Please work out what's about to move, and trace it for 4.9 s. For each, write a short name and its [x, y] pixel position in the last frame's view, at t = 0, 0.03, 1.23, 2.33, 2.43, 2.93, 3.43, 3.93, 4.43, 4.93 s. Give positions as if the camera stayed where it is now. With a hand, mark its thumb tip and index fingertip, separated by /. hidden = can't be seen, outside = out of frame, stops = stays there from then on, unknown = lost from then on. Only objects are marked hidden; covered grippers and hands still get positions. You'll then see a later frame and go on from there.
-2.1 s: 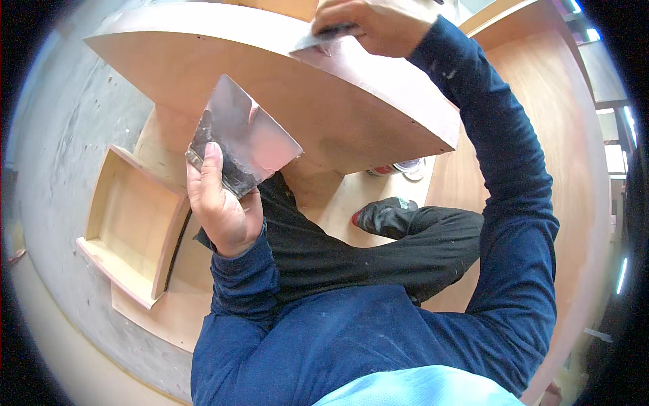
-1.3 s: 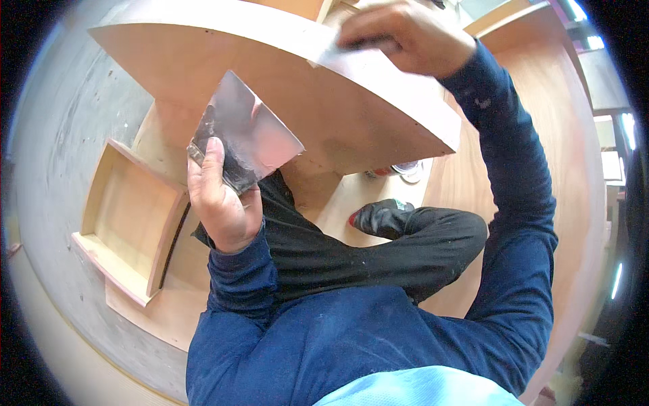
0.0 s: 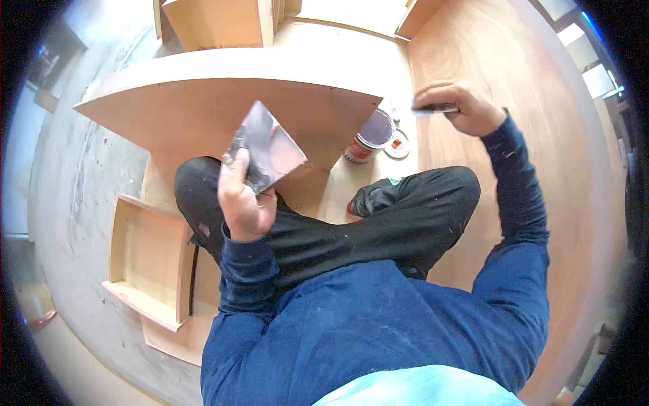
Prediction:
large square metal putty plate: [264, 148] [275, 153] [213, 178] [72, 135] [72, 140] [66, 191] [84, 192] [89, 191] [90, 189] [87, 184]
small metal putty scraper: [434, 109] [431, 110] [317, 185] [91, 104] [91, 117] [121, 94] [125, 93] [123, 94] [122, 98] [122, 99]
left hand: [245, 159]/[248, 142] [253, 159]/[258, 143] [187, 172]/[194, 161] [68, 141]/[70, 143] [68, 147]/[71, 150] [55, 207]/[62, 209] [74, 206]/[81, 208] [77, 205]/[85, 209] [79, 202]/[87, 204] [78, 198]/[85, 199]
right hand: [441, 108]/[416, 107] [438, 112]/[412, 106] [332, 189]/[309, 184] [110, 87]/[87, 100] [106, 110]/[87, 118] [132, 91]/[117, 98] [134, 93]/[121, 99] [133, 90]/[119, 99] [132, 95]/[118, 103] [132, 96]/[118, 104]

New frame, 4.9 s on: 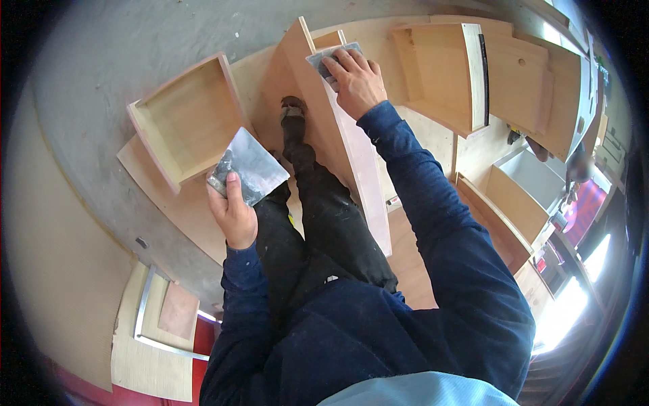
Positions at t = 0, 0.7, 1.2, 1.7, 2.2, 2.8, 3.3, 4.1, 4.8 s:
small metal putty scraper: [335, 62] [344, 78] [330, 88] [344, 66] [336, 60] [339, 61] [341, 71] [355, 84] [336, 97]
right hand: [342, 81]/[326, 59] [351, 94]/[337, 79] [334, 109]/[321, 92] [351, 79]/[338, 63] [341, 73]/[331, 60] [348, 77]/[333, 62] [356, 91]/[338, 70] [362, 98]/[347, 84] [345, 115]/[328, 96]

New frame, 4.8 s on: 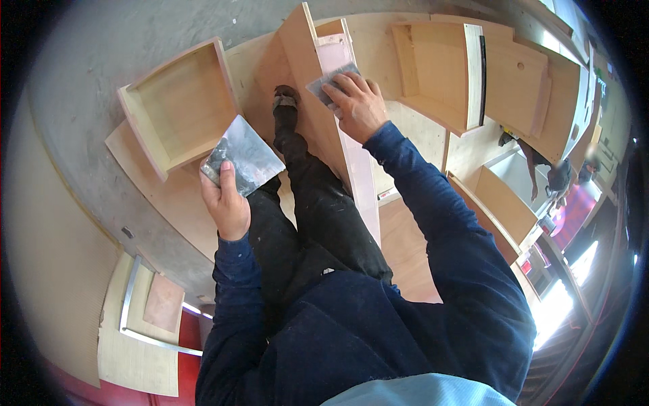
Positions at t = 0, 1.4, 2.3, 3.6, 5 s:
large square metal putty plate: [241, 158] [265, 149] [254, 146] [234, 180] [238, 202]
small metal putty scraper: [335, 85] [331, 128] [373, 56] [343, 132] [355, 153]
left hand: [223, 162]/[224, 152] [246, 157]/[247, 144] [230, 148]/[240, 128] [216, 185]/[217, 176] [222, 205]/[223, 195]
right hand: [342, 104]/[326, 84] [351, 148]/[327, 126] [381, 68]/[372, 54] [349, 142]/[336, 129] [360, 169]/[349, 156]

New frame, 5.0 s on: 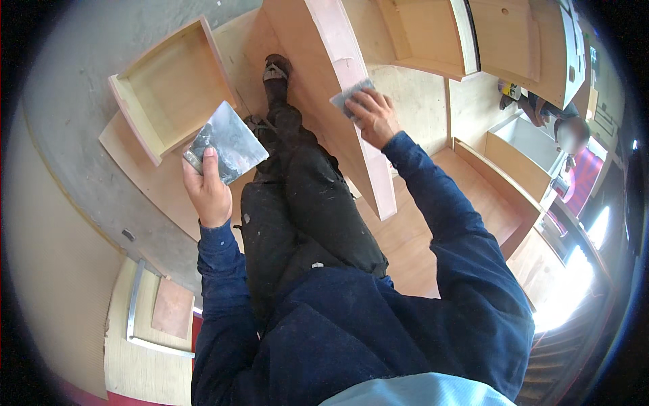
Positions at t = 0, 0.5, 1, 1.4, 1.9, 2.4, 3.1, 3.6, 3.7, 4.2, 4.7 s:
large square metal putty plate: [225, 145] [223, 148] [236, 153] [255, 164] [270, 175] [271, 180] [271, 183] [269, 187] [272, 184] [270, 188] [277, 186]
small metal putty scraper: [353, 99] [357, 102] [360, 105] [353, 52] [351, 26] [349, 17] [360, 85] [348, 85] [345, 29] [340, 42] [365, 82]
left hand: [206, 149]/[209, 140] [204, 152]/[207, 143] [217, 156]/[221, 149] [239, 168]/[240, 159] [254, 180]/[255, 171] [256, 188]/[255, 178] [255, 188]/[255, 179] [254, 193]/[253, 184] [257, 190]/[256, 181] [256, 193]/[254, 184] [263, 192]/[261, 183]
right hand: [361, 116]/[347, 103] outside [376, 111]/[358, 102] [360, 68]/[350, 52] [360, 27]/[348, 22] [361, 21]/[345, 13] [377, 87]/[363, 80] [365, 92]/[351, 84] [363, 35]/[346, 26] [360, 45]/[341, 40] [369, 94]/[358, 80]

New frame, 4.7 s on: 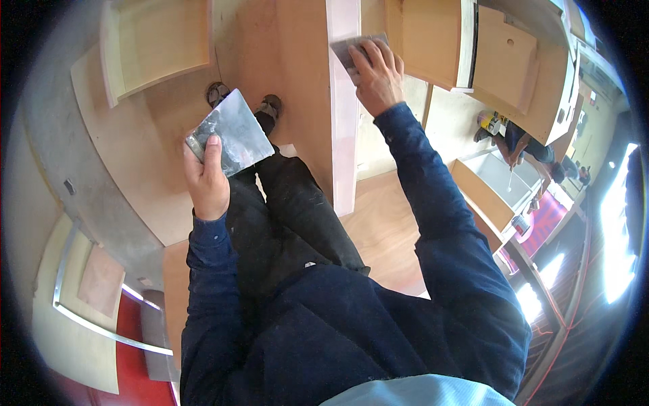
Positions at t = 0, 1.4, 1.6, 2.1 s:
large square metal putty plate: [230, 134] [234, 149] [229, 152] [235, 151]
small metal putty scraper: [359, 55] [346, 84] [336, 116] [339, 93]
left hand: [211, 136]/[212, 127] [214, 149]/[214, 140] [209, 154]/[210, 144] [216, 152]/[217, 143]
right hand: [359, 69]/[352, 49] [350, 105]/[342, 87] [343, 132]/[333, 114] [350, 106]/[340, 92]

